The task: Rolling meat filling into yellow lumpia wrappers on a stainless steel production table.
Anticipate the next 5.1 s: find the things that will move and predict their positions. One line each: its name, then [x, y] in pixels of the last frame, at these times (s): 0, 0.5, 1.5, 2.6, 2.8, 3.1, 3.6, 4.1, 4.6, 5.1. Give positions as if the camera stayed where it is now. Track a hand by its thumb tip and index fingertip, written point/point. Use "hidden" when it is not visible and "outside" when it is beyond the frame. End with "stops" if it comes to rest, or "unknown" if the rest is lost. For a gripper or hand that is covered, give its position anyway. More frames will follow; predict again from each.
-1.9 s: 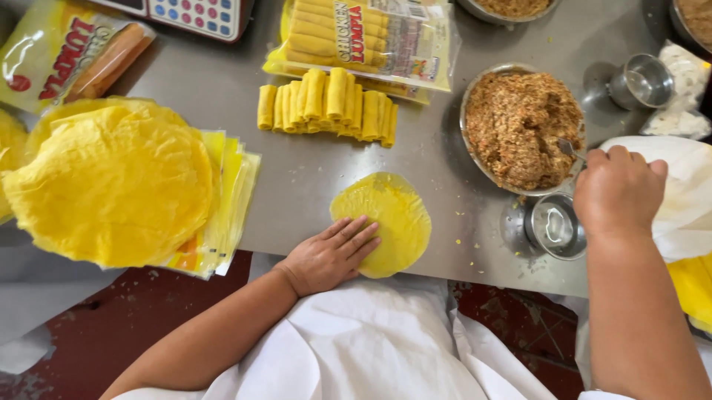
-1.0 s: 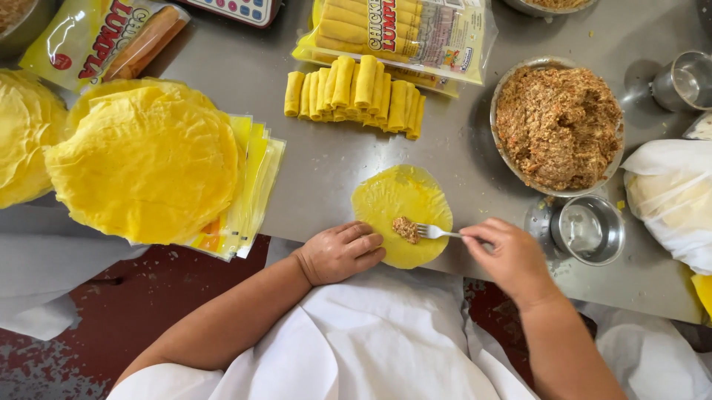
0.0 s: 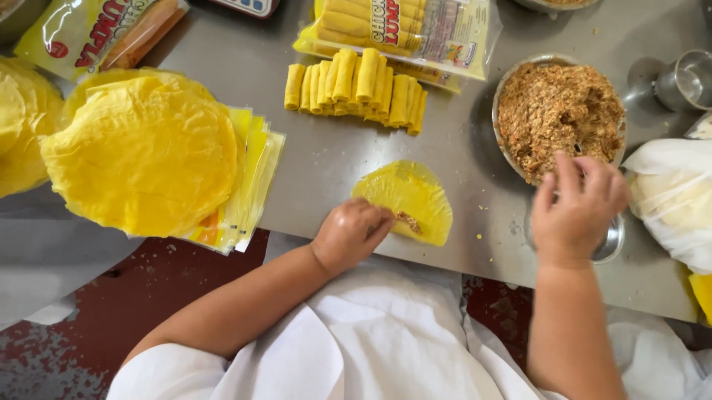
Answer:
metal fork: [580, 159] [585, 190] stops
yellow lumpia wrapper: [405, 204] [411, 194] [404, 197] [412, 191] [412, 186] [411, 182] [414, 174] [413, 189] [409, 177] hidden
left hand: [391, 221]/[389, 221] [414, 222]/[411, 195] [371, 212]/[376, 208] [405, 199]/[405, 193] [403, 191]/[401, 186] [393, 195]/[397, 183] [402, 176]/[401, 169] [407, 191]/[409, 191] [409, 179]/[408, 164] [418, 85]/[402, 68]
right hand: [555, 168]/[559, 155] [410, 223]/[421, 196] [440, 226]/[432, 214] [406, 215]/[419, 185] [413, 211]/[419, 201] [425, 202]/[419, 189] [428, 185]/[427, 170] [420, 197]/[417, 186] [407, 193]/[421, 167] [396, 198]/[404, 175]

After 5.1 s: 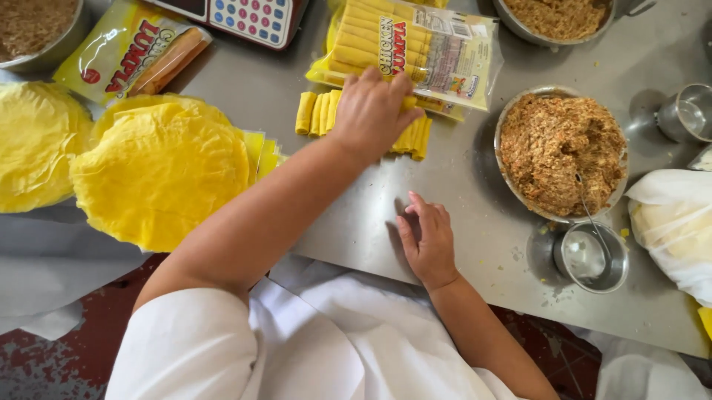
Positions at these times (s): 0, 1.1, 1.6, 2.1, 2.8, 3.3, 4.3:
yellow lumpia wrapper: hidden hidden [168, 167] [115, 163] [356, 189] [409, 275] [406, 231]
left hand: [424, 112]/[408, 95] [206, 188]/[197, 184] [207, 189]/[201, 188] [73, 180]/[72, 181] [298, 181]/[307, 167] [424, 276]/[435, 238] [379, 267]/[390, 264]
right hand: [400, 219]/[409, 197] [410, 215]/[412, 200] [412, 215]/[411, 205] [410, 216]/[409, 207] [434, 256]/[387, 193] [430, 275]/[413, 267] [566, 260]/[580, 248]

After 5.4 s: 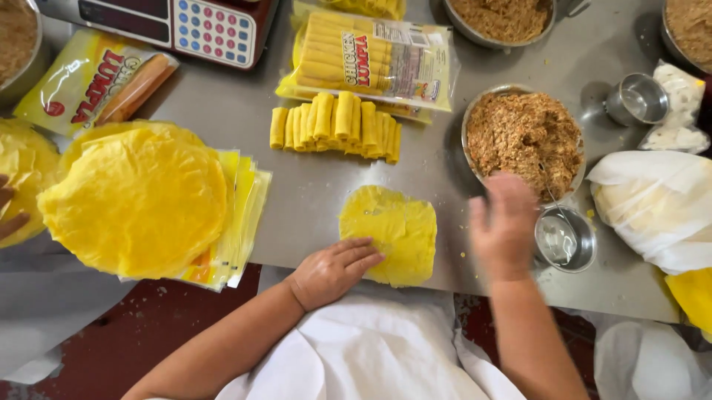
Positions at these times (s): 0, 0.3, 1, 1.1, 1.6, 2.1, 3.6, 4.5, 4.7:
metal fork: [554, 202] [555, 182] [575, 166] [580, 168] [422, 257] [429, 252] [546, 192] stops
yellow lumpia wrapper: [389, 234] [390, 235] [390, 234] [390, 234] [390, 233] [391, 233] [391, 218] stops
left hand: [368, 269]/[379, 258] [365, 260]/[371, 258] [367, 261]/[372, 258] [366, 260]/[372, 257] [369, 268]/[365, 264] [367, 268]/[365, 266] [372, 234]/[371, 232] [375, 238]/[375, 228] [370, 237]/[370, 233]
right hand: [475, 201]/[487, 180] [565, 202]/[559, 186] [589, 172]/[577, 167] [596, 178]/[585, 168] [438, 268]/[425, 261] [450, 262]/[436, 257] [413, 240]/[415, 230] [412, 246]/[400, 230] [403, 252]/[396, 227]

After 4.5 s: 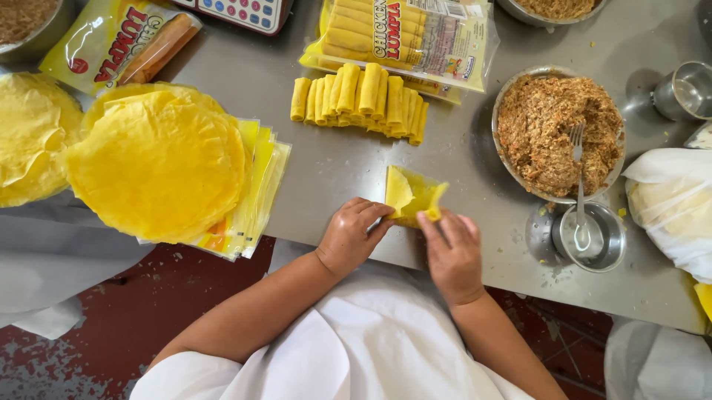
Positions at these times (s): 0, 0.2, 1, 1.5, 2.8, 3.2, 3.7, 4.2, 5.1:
yellow lumpia wrapper: [413, 199] [408, 198] [414, 196] [412, 189] [411, 193] [407, 195] [392, 82] [392, 92] [392, 92]
left hand: [391, 220]/[393, 210] [387, 219]/[387, 215] [405, 211]/[404, 205] [392, 211]/[399, 197] [401, 195]/[405, 189] [399, 190]/[399, 182] [407, 81]/[391, 74] [315, 24]/outside [189, 176]/[186, 177]
right hand: [429, 231]/[419, 213] [419, 237]/[415, 211] [409, 225]/[419, 192] [424, 213]/[417, 198] [418, 203]/[416, 185] [400, 208]/[409, 184] [404, 208]/[408, 182] [416, 211]/[416, 195] [410, 212]/[409, 197]

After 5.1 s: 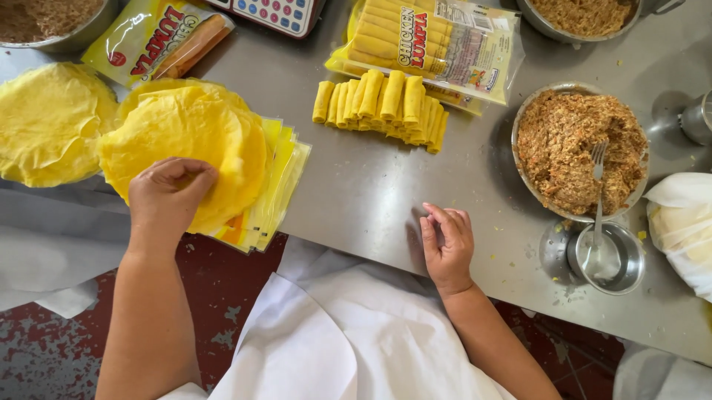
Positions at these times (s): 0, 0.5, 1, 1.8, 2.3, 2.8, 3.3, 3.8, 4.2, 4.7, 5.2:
metal fork: [599, 202] [599, 202] [599, 202] [599, 202] [599, 202] [599, 202] [599, 202] [599, 202] [599, 202] [600, 191] [642, 181]
yellow lumpia wrapper: [206, 161] [211, 162] [195, 157] [283, 138] [448, 204] [424, 229] [427, 205] [416, 217] [411, 219] [416, 217] [419, 218]
left hand: [212, 170]/[209, 170] [241, 186]/[236, 181] [205, 177]/[208, 179] [238, 89]/[237, 92] [447, 205]/[448, 171] [463, 201]/[464, 197] [396, 224]/[399, 220] [382, 248]/[394, 240] [387, 250]/[390, 246] [383, 248]/[393, 241] [385, 244]/[391, 242]
right hand: [424, 219]/[424, 204] [421, 218]/[421, 204] [418, 222]/[419, 209] [415, 221]/[415, 209] [488, 208]/[485, 188] [452, 223]/[461, 186] [460, 251]/[456, 243] [589, 249]/[587, 250] [400, 214]/[409, 172] [597, 199]/[613, 202] [657, 214]/[653, 196]

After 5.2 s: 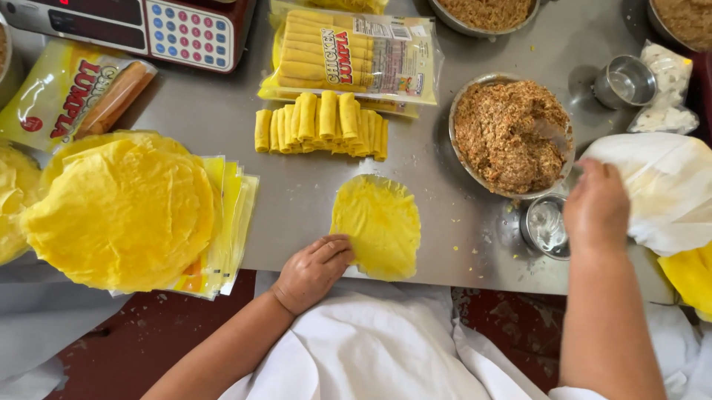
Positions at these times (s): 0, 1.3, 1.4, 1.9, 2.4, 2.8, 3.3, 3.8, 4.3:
metal fork: [567, 153] [407, 245] [419, 240] [409, 238] [550, 164] [557, 175] stops
yellow lumpia wrapper: [376, 227] [376, 226] [374, 226] [373, 226] [374, 227] [384, 209] [378, 208] [377, 207] [378, 202]
left hand: [348, 259]/[354, 255] [348, 260]/[350, 255] [347, 261]/[349, 254] [347, 260]/[350, 255] [352, 257]/[359, 257] [370, 212]/[365, 194] [358, 233]/[355, 216] [348, 227]/[347, 224] [364, 224]/[363, 209]
right hand: [585, 181]/[579, 165] [425, 258]/[417, 249] [440, 249]/[433, 245] [427, 242]/[416, 240] [563, 182]/[556, 169] [424, 224]/[430, 221] [395, 235]/[394, 226] [402, 239]/[399, 226] [391, 234]/[382, 217]

